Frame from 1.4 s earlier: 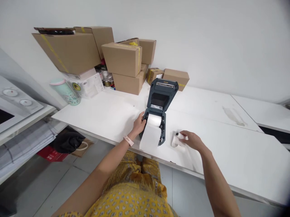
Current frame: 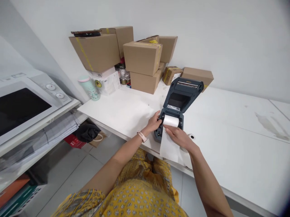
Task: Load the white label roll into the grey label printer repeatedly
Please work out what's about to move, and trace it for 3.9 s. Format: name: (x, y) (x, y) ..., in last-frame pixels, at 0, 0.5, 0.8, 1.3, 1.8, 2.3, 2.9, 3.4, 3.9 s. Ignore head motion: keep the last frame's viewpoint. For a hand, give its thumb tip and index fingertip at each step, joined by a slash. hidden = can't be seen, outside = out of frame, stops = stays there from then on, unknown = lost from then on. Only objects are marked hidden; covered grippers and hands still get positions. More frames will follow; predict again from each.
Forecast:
grey label printer: (173, 118) (173, 119) (173, 119) (173, 118) (172, 119) (177, 121) (174, 124) (174, 122) (175, 118)
left hand: (161, 121)/(160, 111) (160, 121)/(161, 112) (161, 121)/(161, 112) (161, 121)/(160, 113) (184, 92)/(183, 78) (193, 101)/(195, 95) (172, 147)/(178, 136) (167, 148)/(171, 142) (169, 145)/(174, 134)
right hand: (166, 129)/(161, 126) (159, 138)/(161, 127) (159, 139)/(161, 127) (159, 139)/(161, 129) (160, 146)/(161, 135) (162, 149)/(164, 139) (171, 163)/(170, 156) (159, 134)/(151, 130) (179, 124)/(170, 114)

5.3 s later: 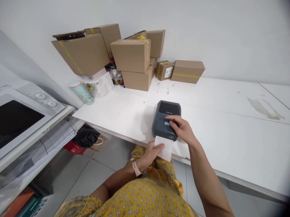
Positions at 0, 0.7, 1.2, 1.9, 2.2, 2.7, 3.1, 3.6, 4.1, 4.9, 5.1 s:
grey label printer: (167, 120) (167, 121) (167, 120) (168, 119) (168, 115) (169, 112) (169, 110) (170, 108) (169, 111) stops
large white label roll: (167, 117) (167, 117) (167, 117) (167, 117) (167, 117) (167, 117) (166, 115) (171, 113) (193, 108) (186, 112) (186, 112)
small white paper roll: (187, 132) (187, 132) (187, 132) (187, 132) (187, 132) (187, 132) (187, 132) (187, 132) (187, 132) (191, 137) (193, 134)
left hand: (166, 144)/(165, 146) (165, 141)/(164, 146) (159, 139)/(159, 141) (152, 124)/(153, 115) (154, 106)/(155, 101) (159, 111)/(157, 106) (160, 110)/(157, 104) stops
right hand: (170, 121)/(165, 119) (165, 122)/(154, 104) (180, 124)/(184, 111) (184, 132)/(187, 119) (188, 103)/(204, 88) (178, 87)/(193, 67) (164, 117)/(162, 109) (174, 120)/(166, 104) (189, 108)/(194, 103) (184, 133)/(184, 131) (194, 137)/(191, 135)

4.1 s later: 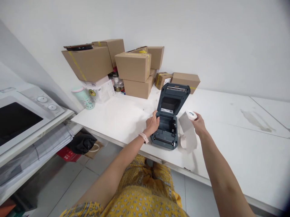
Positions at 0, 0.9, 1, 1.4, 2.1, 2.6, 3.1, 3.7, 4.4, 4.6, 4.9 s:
large white label roll: (190, 118) (185, 121) stops
small white paper roll: (184, 141) (189, 146) (190, 143) (190, 132) (167, 126) (166, 128) stops
left hand: (158, 117)/(156, 111) (158, 117)/(157, 112) (158, 117)/(157, 112) (158, 118)/(158, 112) (162, 120)/(160, 115) (168, 140)/(166, 130) (167, 143)/(169, 140) (166, 141)/(168, 143) (164, 144)/(166, 144) (169, 150)/(171, 137) (168, 150)/(170, 137)
right hand: (186, 117)/(192, 112) (182, 141)/(182, 140) (192, 146)/(189, 144) (190, 139)/(187, 133) (165, 127)/(165, 127) (164, 128)/(162, 126) stops

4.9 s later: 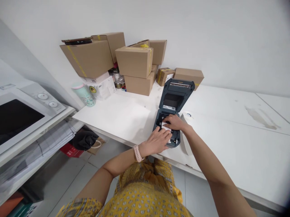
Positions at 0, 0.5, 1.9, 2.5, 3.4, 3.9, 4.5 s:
grey label printer: (169, 116) (169, 116) (168, 125) (168, 125) (168, 124) (169, 125) (170, 121)
left hand: (170, 147)/(172, 135) (168, 143)/(172, 136) (167, 149)/(168, 144) (167, 152)/(165, 138) (163, 143)/(160, 151) (156, 131)/(155, 123) (159, 117)/(157, 111)
right hand: (165, 124)/(163, 122) (164, 123)/(163, 123) (174, 143)/(171, 133) (178, 144)/(173, 134) (174, 135)/(169, 129) (174, 137)/(172, 129) (185, 107)/(200, 93)

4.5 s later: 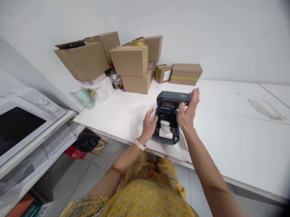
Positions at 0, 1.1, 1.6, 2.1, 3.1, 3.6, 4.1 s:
grey label printer: (168, 119) (168, 113) (168, 114) (168, 115) (168, 114) (168, 115) (168, 112)
large white label roll: (186, 114) (186, 114) (186, 114) (186, 114) (186, 115) (166, 114) (162, 118)
small white paper roll: (165, 125) (165, 124) (187, 129) (209, 135) (206, 133) stops
right hand: (181, 104)/(196, 89) (164, 121)/(162, 122) unknown

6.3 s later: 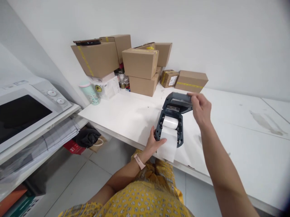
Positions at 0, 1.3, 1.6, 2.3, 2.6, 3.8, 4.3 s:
left hand: (166, 139)/(153, 126) (169, 132)/(170, 124) (170, 131)/(169, 124) (164, 148)/(161, 144) (172, 149)/(169, 157) (161, 136)/(158, 126) (162, 137)/(157, 126)
right hand: (193, 97)/(186, 96) (177, 133)/(174, 132) (177, 133)/(174, 131) (172, 140)/(182, 128) (175, 140)/(178, 128) (180, 143)/(188, 133) (180, 144)/(187, 134)

